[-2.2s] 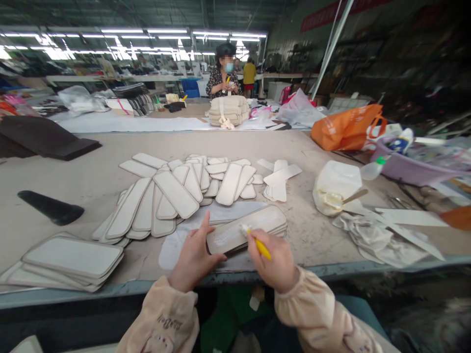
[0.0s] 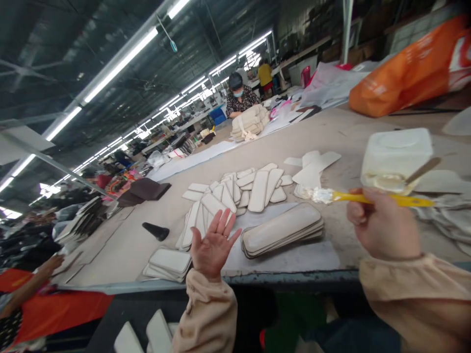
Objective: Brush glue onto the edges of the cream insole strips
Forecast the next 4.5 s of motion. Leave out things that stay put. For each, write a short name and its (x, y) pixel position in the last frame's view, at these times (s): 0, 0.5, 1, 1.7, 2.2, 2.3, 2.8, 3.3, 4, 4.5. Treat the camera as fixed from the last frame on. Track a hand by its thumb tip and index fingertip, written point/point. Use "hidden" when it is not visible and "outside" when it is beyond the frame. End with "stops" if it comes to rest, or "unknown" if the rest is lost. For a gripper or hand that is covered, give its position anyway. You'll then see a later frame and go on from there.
yellow glue brush: (364, 199) (442, 179) (450, 175) (356, 187) (319, 198) (318, 199) stops
thin cream strip: (317, 167) (317, 167) (310, 166) (285, 211) (278, 224) (277, 226) (274, 229) (275, 230) (279, 227) (273, 230)
left hand: (195, 228)/(220, 209) (288, 182)/(286, 179) (307, 169)/(301, 170) (255, 223)/(254, 224) (247, 234)/(242, 231) (247, 235)/(243, 232) (248, 235)/(243, 233) (247, 235)/(243, 233) (246, 242)/(243, 238) (247, 240)/(242, 238)
right hand: (361, 189)/(356, 195) (457, 171)/(438, 173) (464, 164)/(434, 168) (330, 191)/(340, 183) (309, 205)/(310, 196) (310, 206)/(310, 197) (310, 209)/(308, 200) stops

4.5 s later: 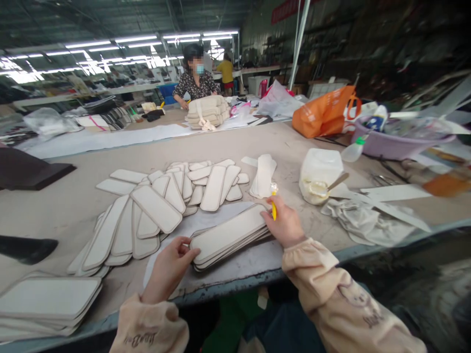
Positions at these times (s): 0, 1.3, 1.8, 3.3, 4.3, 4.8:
yellow glue brush: (274, 204) (278, 207) (262, 222) (273, 215) (289, 208) (369, 189)
thin cream strip: (229, 232) (228, 228) (215, 233) (224, 226) (186, 201) (214, 185)
beige dark-edged insole piece: (229, 234) (226, 230) (217, 231) (225, 226) (185, 202) (214, 186)
left hand: (199, 248)/(193, 245) (194, 241)/(187, 238) (165, 218)/(165, 217) (185, 220)/(183, 216) (183, 204)/(182, 189) (224, 192)/(213, 178)
right hand: (267, 211)/(267, 202) (267, 212)/(271, 204) (246, 232)/(253, 223) (253, 218)/(267, 211) (275, 209)/(278, 209) (362, 183)/(345, 184)

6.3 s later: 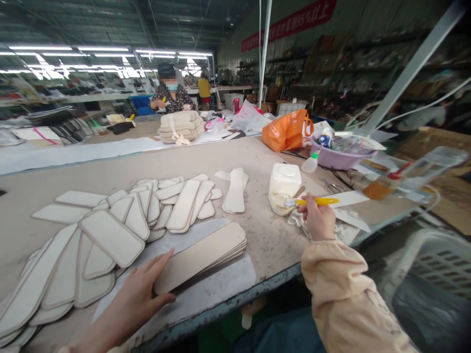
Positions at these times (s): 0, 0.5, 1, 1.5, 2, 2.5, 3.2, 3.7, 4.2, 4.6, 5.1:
yellow glue brush: hidden hidden (183, 259) (232, 228) (219, 241) (193, 259) (257, 218) (216, 244) (215, 241) (208, 251) (268, 214)
left hand: (168, 290)/(171, 250) (163, 303)/(163, 251) unknown

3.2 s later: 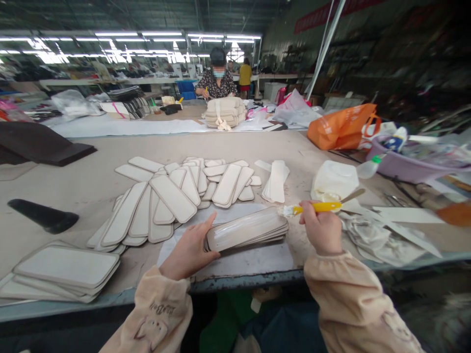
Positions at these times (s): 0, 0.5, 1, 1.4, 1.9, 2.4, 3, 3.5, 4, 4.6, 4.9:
yellow glue brush: (311, 208) (269, 221) (266, 218) (260, 225) (326, 206) (338, 204) (386, 204) (381, 204) (338, 200) (287, 207) (283, 208)
thin cream strip: (277, 180) (277, 180) (277, 180) (277, 180) (277, 180) (277, 180) (282, 177) (262, 181) (272, 200) (245, 226) (244, 227)
left hand: (217, 253)/(215, 213) (218, 255)/(213, 211) (218, 254)/(213, 211) (218, 251)/(215, 212) (217, 251)/(211, 214) (241, 207)/(236, 193) (287, 201)/(281, 194) (278, 175)/(273, 178) (250, 202)/(241, 198) (216, 232)/(210, 241) (214, 235)/(209, 243)
right hand: (304, 202)/(301, 220) (262, 215)/(258, 227) (260, 212)/(262, 236) (257, 217)/(256, 239) (322, 199)/(310, 208) (338, 196)/(322, 212) (392, 195)/(366, 198) (388, 196)/(366, 195) (324, 198)/(329, 193) (277, 209)/(280, 203) (274, 211)/(277, 205)

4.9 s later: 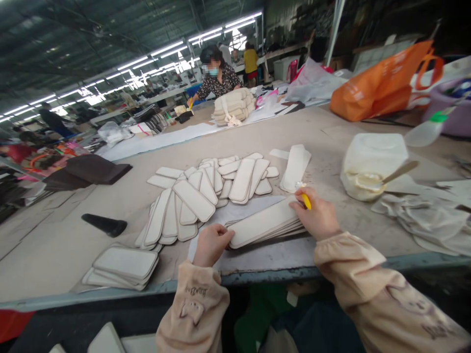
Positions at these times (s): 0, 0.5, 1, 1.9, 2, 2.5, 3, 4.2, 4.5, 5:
yellow glue brush: (304, 197) (306, 198) (306, 198) (270, 220) (280, 216) (306, 201) (301, 203) (314, 200) (310, 200) (315, 203)
thin cream strip: (263, 222) (264, 220) (263, 221) (258, 224) (258, 224) (257, 217) (254, 214) (249, 211) (241, 210) (253, 210)
beige dark-edged insole piece: (263, 225) (263, 225) (263, 225) (263, 225) (263, 225) (257, 218) (253, 215) (249, 212) (241, 211) (253, 211)
left hand: (232, 231)/(229, 240) (231, 234)/(225, 231) (232, 237)/(226, 231) (235, 235)/(226, 230) (235, 235)/(226, 231) (226, 220)/(218, 215) (210, 203)/(206, 201) (234, 208)/(233, 199) (229, 207)/(228, 199) (232, 209)/(228, 202)
right hand: (293, 202)/(296, 195) (293, 203)/(297, 196) (293, 204)/(297, 197) (264, 228)/(262, 224) (273, 222)/(271, 216) (293, 207)/(296, 196) (283, 213)/(292, 203) (289, 204)/(307, 198) (287, 208)/(304, 199) (287, 209)/(304, 200)

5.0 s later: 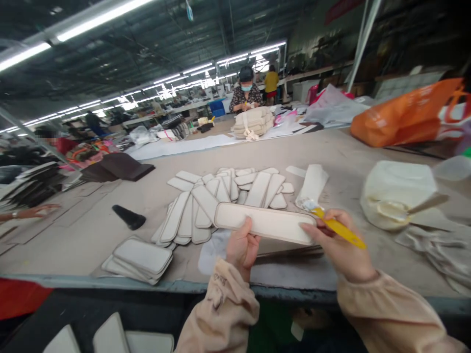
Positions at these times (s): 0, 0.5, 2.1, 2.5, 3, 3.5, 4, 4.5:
yellow glue brush: (333, 224) (333, 223) (387, 219) (334, 229) (273, 235) (319, 223) (275, 257) (310, 229)
thin cream strip: (266, 223) (264, 223) (252, 187) stops
beige dark-edged insole piece: (266, 224) (264, 224) (252, 188) stops
left hand: (248, 218)/(244, 211) (235, 213)/(238, 208) unknown
right hand: (304, 225)/(321, 219) (306, 224)/(324, 219) (370, 214)/(364, 214) (336, 220)/(317, 225) (268, 226)/(262, 236) (313, 217)/(309, 226) (272, 250)/(272, 253) (302, 224)/(298, 231)

